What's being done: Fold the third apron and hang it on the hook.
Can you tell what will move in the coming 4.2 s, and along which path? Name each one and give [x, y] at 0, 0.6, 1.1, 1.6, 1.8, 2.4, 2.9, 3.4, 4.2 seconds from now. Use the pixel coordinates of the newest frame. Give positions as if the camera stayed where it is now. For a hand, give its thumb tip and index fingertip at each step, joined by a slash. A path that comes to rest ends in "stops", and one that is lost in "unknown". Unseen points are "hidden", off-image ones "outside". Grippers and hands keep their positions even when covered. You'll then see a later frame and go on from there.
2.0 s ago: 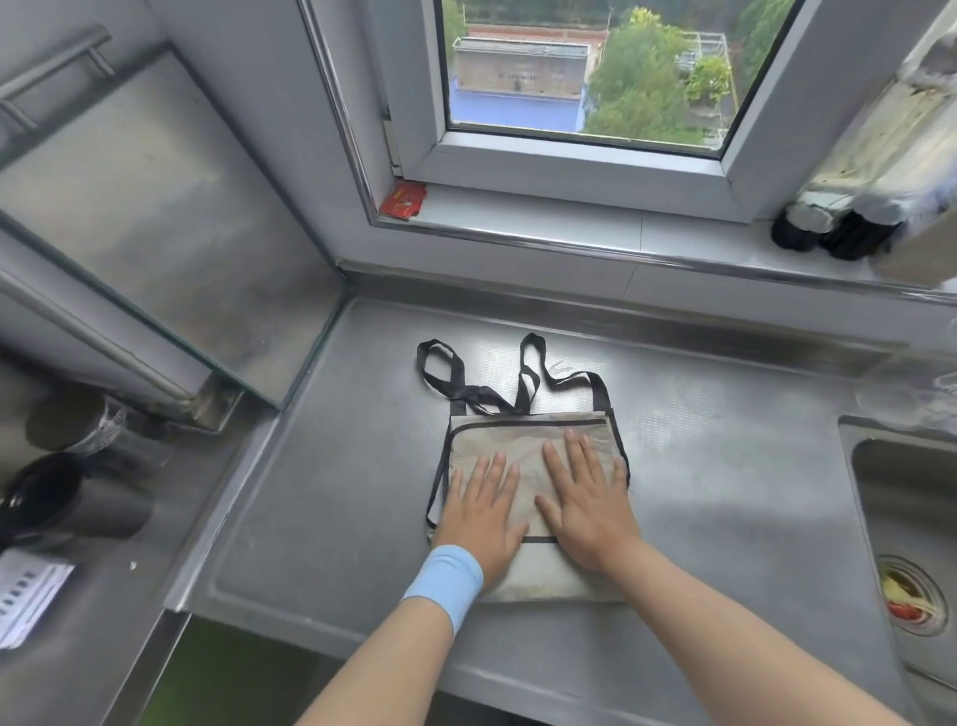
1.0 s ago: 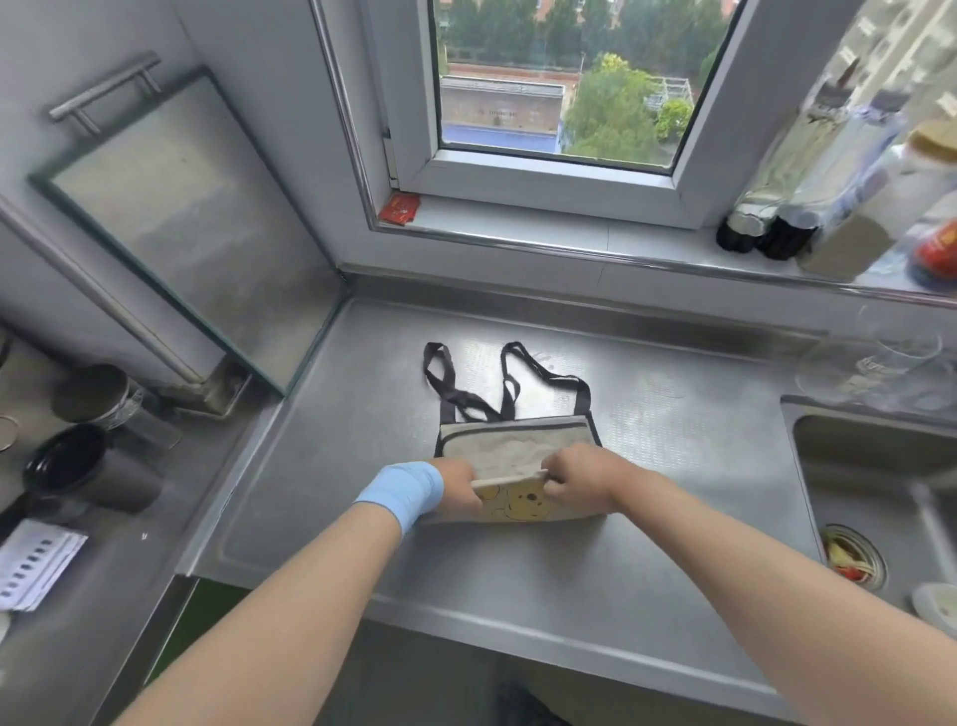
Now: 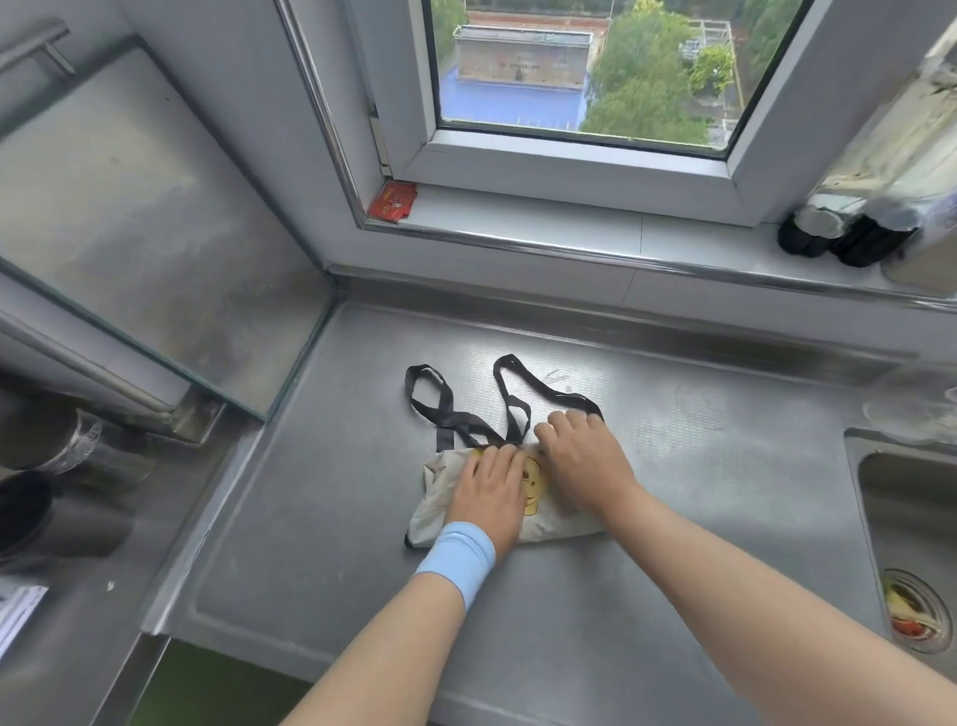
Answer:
beige cartoon apron with black straps: [526, 491] [520, 495] [520, 502] [520, 492] [517, 487] [520, 481] [513, 485] [509, 470] [511, 466]
left hand: [521, 499]/[517, 470] [473, 516]/[479, 484] [504, 553]/[491, 485] [493, 538]/[493, 500] [474, 502]/[463, 504] [483, 539]/[501, 519] [469, 538]/[457, 505] [457, 470]/[442, 466] [488, 498]/[500, 446]
right hand: [559, 455]/[557, 445] [558, 482]/[557, 441] [538, 545]/[551, 509] [549, 511]/[564, 501] [545, 497]/[567, 492] [572, 498]/[546, 491] [558, 509]/[575, 492] [549, 445]/[572, 436] [538, 482]/[535, 454]

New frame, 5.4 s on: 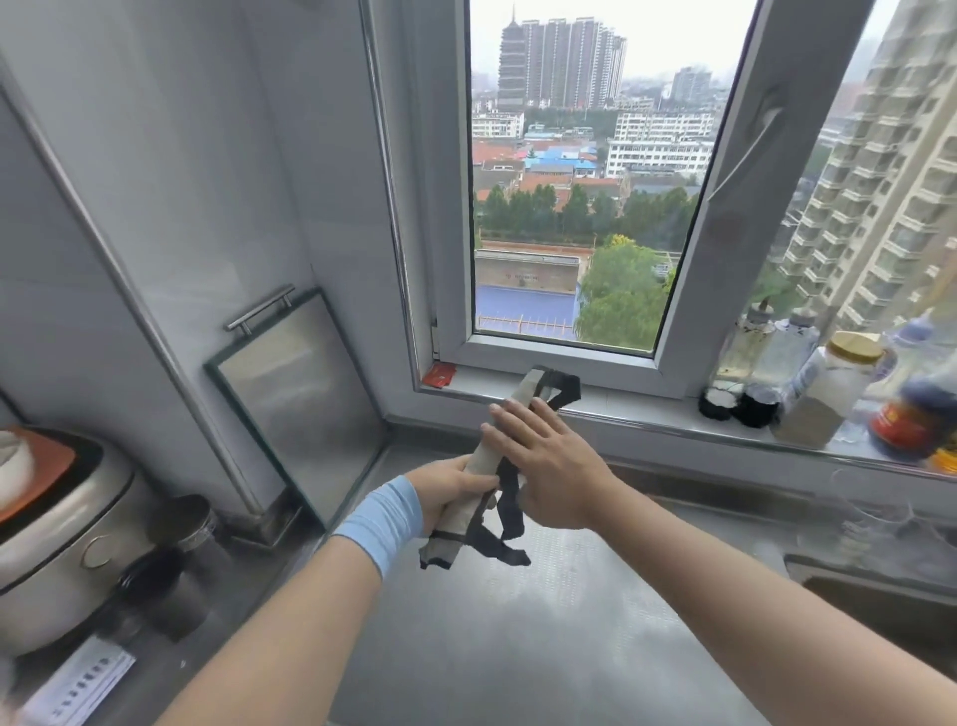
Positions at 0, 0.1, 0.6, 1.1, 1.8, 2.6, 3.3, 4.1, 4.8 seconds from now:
beige cartoon apron with black straps: [486, 467] [487, 462] [502, 444] [498, 444] [449, 458] [440, 438] [487, 451] [480, 448] [452, 479]
left hand: [501, 485]/[505, 480] [502, 479]/[507, 473] [512, 473]/[485, 480] [519, 479]/[513, 447] [472, 475]/[456, 465] [455, 431]/[454, 439] [497, 435]/[500, 449] [491, 423]/[498, 459] [467, 458]/[464, 477]
right hand: [519, 482]/[491, 427] [518, 486]/[493, 421] [532, 438]/[523, 402] [515, 419]/[504, 431] [566, 475]/[542, 481] [524, 437]/[525, 438] [509, 459]/[511, 470] [517, 469]/[538, 487] [575, 450]/[578, 463]

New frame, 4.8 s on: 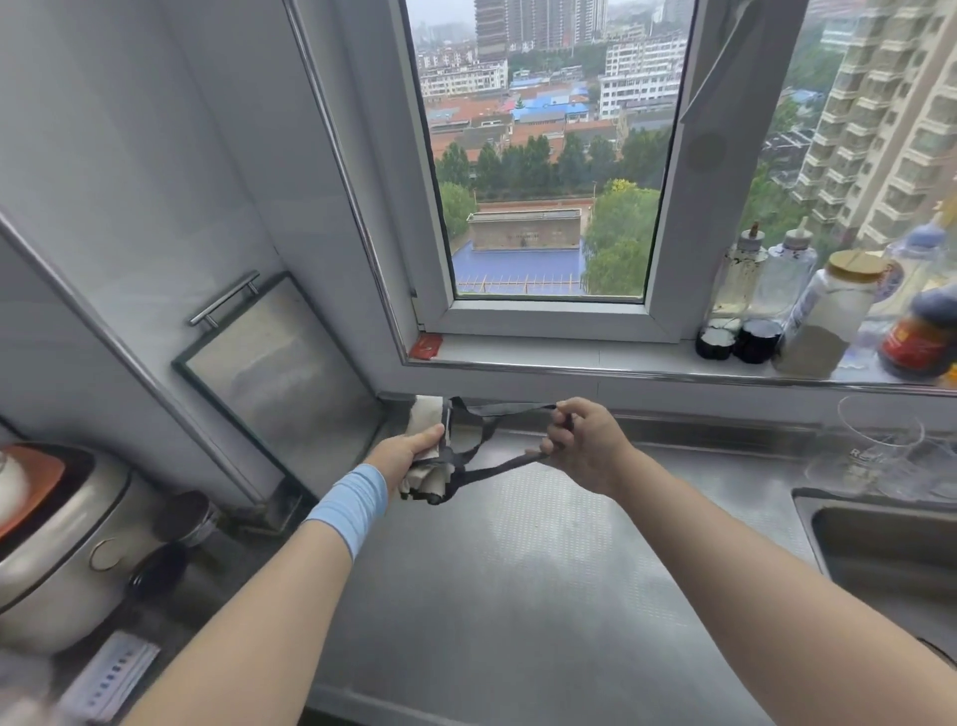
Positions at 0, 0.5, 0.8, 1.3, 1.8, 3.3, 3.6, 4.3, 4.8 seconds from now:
beige cartoon apron with black straps: [432, 452] [489, 543] [490, 592] [481, 582] [483, 566] [489, 570] [491, 562] [404, 456] [386, 440]
left hand: [446, 429]/[447, 449] [502, 519]/[499, 528] [499, 576]/[500, 581] [456, 587]/[445, 588] [458, 582]/[473, 555] [487, 568]/[481, 577] [492, 562]/[492, 562] [393, 464]/[405, 457] [390, 439]/[396, 438]
right hand: [557, 409]/[559, 422] [490, 487]/[488, 509] [483, 538]/[492, 554] [475, 560]/[483, 572] [464, 565]/[471, 571] [498, 557]/[481, 557] [513, 545]/[508, 544] [502, 383]/[506, 394] [466, 356]/[473, 367]

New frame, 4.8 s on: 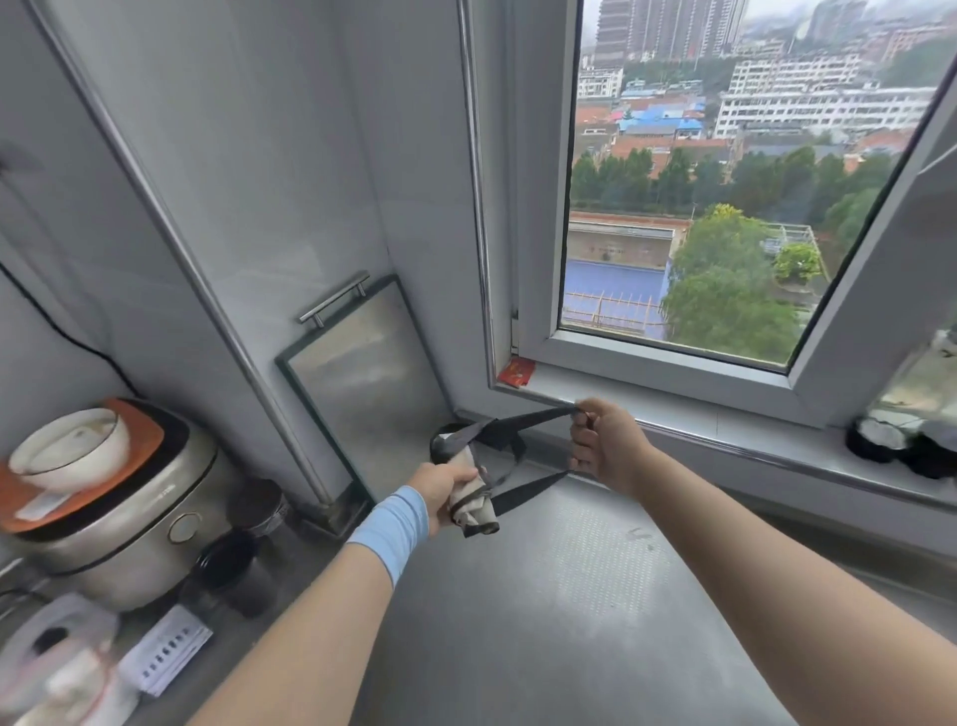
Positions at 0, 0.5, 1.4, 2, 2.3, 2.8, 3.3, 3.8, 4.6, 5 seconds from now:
beige cartoon apron with black straps: [471, 482] [514, 629] [499, 634] [492, 644] [503, 638] [500, 637] [501, 650] [494, 616] [485, 571] [511, 618]
left hand: [474, 479]/[480, 478] [509, 616]/[491, 576] [478, 641]/[499, 639] [491, 685]/[472, 651] [505, 637]/[491, 616] [481, 602]/[480, 603] [497, 629]/[486, 628] [511, 603]/[509, 590] [498, 549]/[517, 562] [526, 604]/[533, 605]
right hand: [577, 407]/[585, 424] [585, 586]/[598, 602] [511, 661]/[525, 682] [500, 626]/[517, 650] [516, 608]/[511, 608] [579, 610]/[596, 621] [514, 627]/[492, 587] [530, 586]/[575, 603] [558, 572]/[569, 579] [610, 569]/[598, 566]

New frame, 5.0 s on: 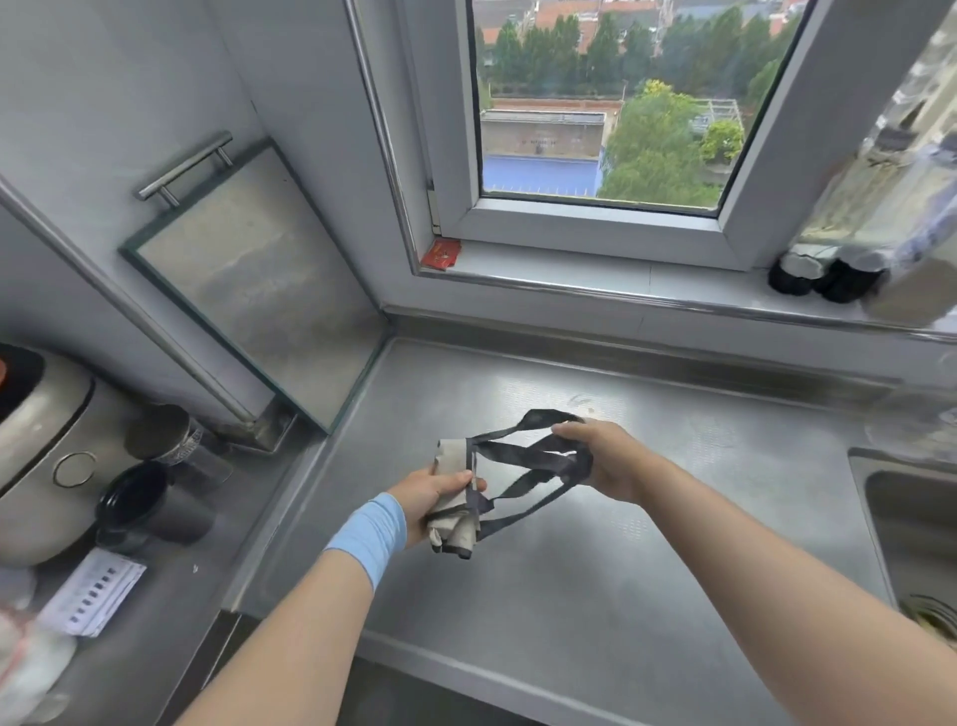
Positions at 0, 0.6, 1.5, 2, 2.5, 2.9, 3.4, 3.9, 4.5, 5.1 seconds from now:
beige cartoon apron with black straps: [459, 494] [484, 513] [473, 516] [469, 511] [465, 508] [470, 510] [460, 507] [471, 496] [482, 456] [489, 452]
left hand: [473, 478]/[480, 479] [495, 497]/[458, 486] [462, 503]/[439, 526] [448, 495]/[448, 516] [428, 483]/[431, 492] [420, 508]/[447, 500] [462, 516]/[444, 524] [489, 499]/[478, 491] [464, 468]/[478, 471] [472, 439]/[472, 456]
right hand: [552, 432]/[540, 432] [584, 474]/[572, 469] [467, 496]/[457, 496] [546, 492]/[529, 495] [542, 460]/[526, 462] [510, 503]/[479, 510] [482, 511]/[464, 519] [480, 488]/[468, 486] [474, 451]/[477, 466] [485, 441]/[469, 460]

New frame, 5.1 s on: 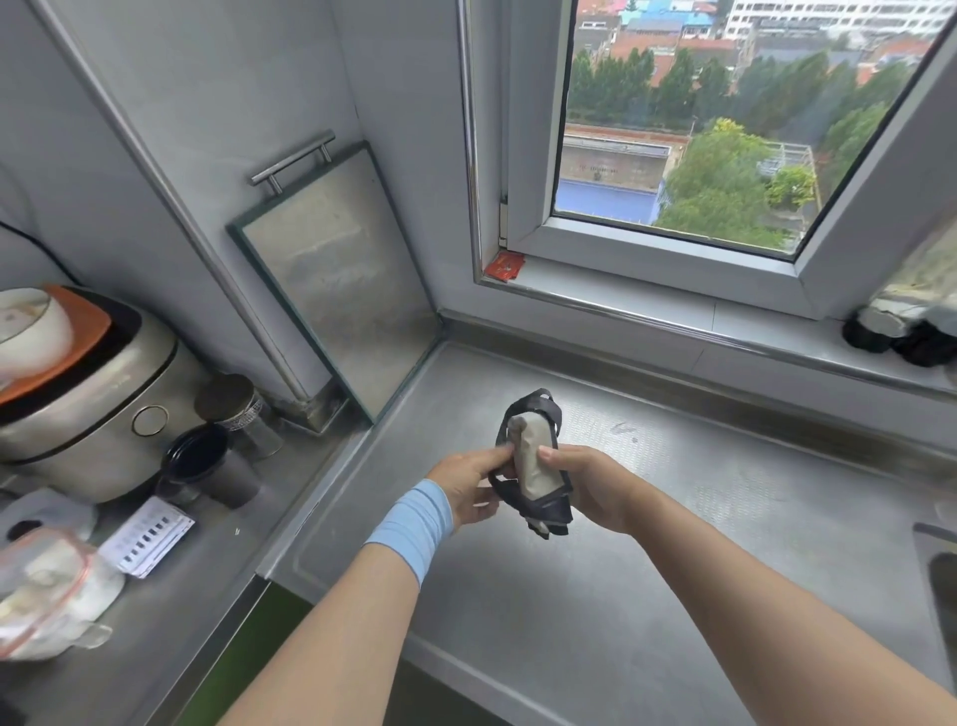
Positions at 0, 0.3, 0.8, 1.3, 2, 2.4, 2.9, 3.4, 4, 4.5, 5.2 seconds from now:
beige cartoon apron with black straps: [534, 463] [534, 466] [512, 501] [514, 494] [518, 477] [515, 480] [508, 476] [511, 462] [507, 470] [499, 498] [507, 514]
left hand: [519, 447]/[516, 464] [490, 457]/[499, 463] [510, 508]/[516, 503] [463, 507]/[484, 495] [512, 493]/[509, 490] [502, 479]/[520, 469] [518, 479]/[512, 468] [521, 491]/[518, 455] [477, 477]/[488, 457] [495, 497]/[511, 475] [498, 511]/[508, 511]
right hand: [533, 451]/[512, 468] [530, 454]/[519, 467] [523, 505]/[500, 504] [522, 491]/[516, 500] [527, 465]/[524, 470] [522, 463]/[522, 469] [523, 457]/[523, 463] [527, 473]/[528, 473] [522, 497]/[514, 477] [525, 527]/[517, 538] [499, 498]/[509, 503]

